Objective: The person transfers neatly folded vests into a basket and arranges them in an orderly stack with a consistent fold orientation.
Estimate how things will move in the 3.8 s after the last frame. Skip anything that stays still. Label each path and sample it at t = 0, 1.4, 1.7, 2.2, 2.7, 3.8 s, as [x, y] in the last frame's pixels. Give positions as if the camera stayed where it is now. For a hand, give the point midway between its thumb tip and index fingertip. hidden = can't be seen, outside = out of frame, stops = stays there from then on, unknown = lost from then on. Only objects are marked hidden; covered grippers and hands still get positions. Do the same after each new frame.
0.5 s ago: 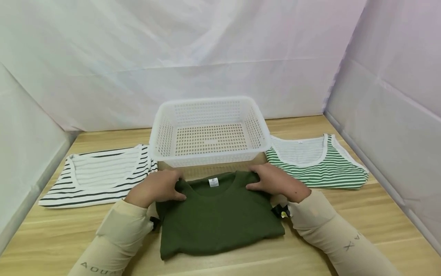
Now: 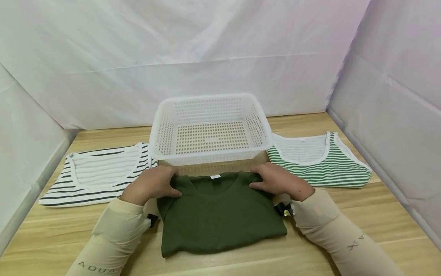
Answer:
dark green folded vest: [222, 212] [222, 212] [222, 213] [223, 203] [220, 207] [220, 223]
left hand: [179, 190] [178, 197] [177, 198] [184, 182] [171, 180] [175, 215]
right hand: [252, 186] [251, 187] [251, 190] [252, 183] [246, 185] [251, 199]

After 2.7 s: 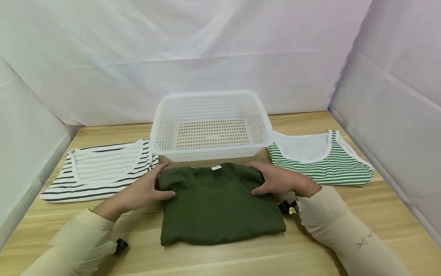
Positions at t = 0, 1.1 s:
dark green folded vest: [220, 204] [220, 219]
left hand: [171, 176] [175, 210]
right hand: [246, 182] [251, 195]

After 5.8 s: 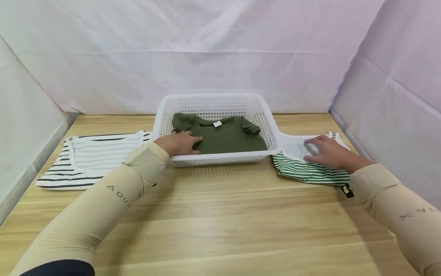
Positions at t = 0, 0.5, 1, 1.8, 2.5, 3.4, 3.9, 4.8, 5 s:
green and white striped vest: [317, 162] [317, 165] [317, 180] [293, 210] [265, 211] [237, 210] [229, 212] stops
right hand: [305, 150] [303, 158] [301, 174] [275, 204] [250, 206] [220, 205] [229, 200] [257, 175] [256, 173]

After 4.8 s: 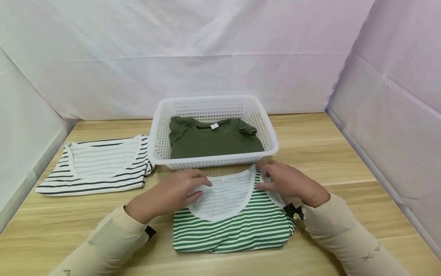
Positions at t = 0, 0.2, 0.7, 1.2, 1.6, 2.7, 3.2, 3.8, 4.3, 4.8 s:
green and white striped vest: [229, 213] [229, 213] [229, 215] [230, 215] [231, 217] [230, 220] [230, 218] [229, 219] [226, 210] [222, 185]
left hand: [206, 192] [201, 190] [194, 192] [187, 189] [188, 197] [195, 201] [194, 200] [190, 199] [187, 189] [182, 169]
right hand: [254, 176] [253, 174] [254, 185] [254, 188] [257, 193] [256, 195] [251, 189] [259, 194] [257, 189] [259, 163]

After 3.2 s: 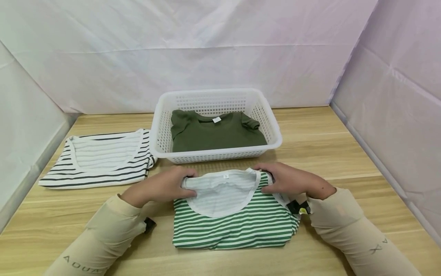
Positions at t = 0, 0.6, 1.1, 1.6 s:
green and white striped vest: [232, 212] [232, 212] [228, 204] [225, 178]
left hand: [196, 193] [193, 192] [190, 183] [184, 162]
right hand: [254, 183] [261, 188] [259, 183] [262, 157]

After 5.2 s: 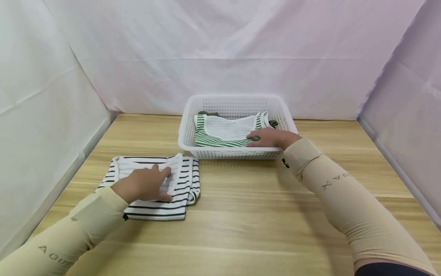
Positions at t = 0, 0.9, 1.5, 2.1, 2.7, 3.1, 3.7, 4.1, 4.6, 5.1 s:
black and white striped vest: [150, 187] [205, 202] [226, 206] [229, 208] [229, 210] [230, 208] [233, 210] [234, 210] [238, 203] [238, 195]
left hand: [170, 189] [224, 211] [249, 215] [243, 208] [210, 176] [205, 173] [201, 177] [199, 183] [201, 182] [210, 177]
right hand: [248, 141] [244, 171] [261, 190] [267, 192] [267, 192] [269, 190] [269, 187] [270, 190] [272, 178] [270, 177]

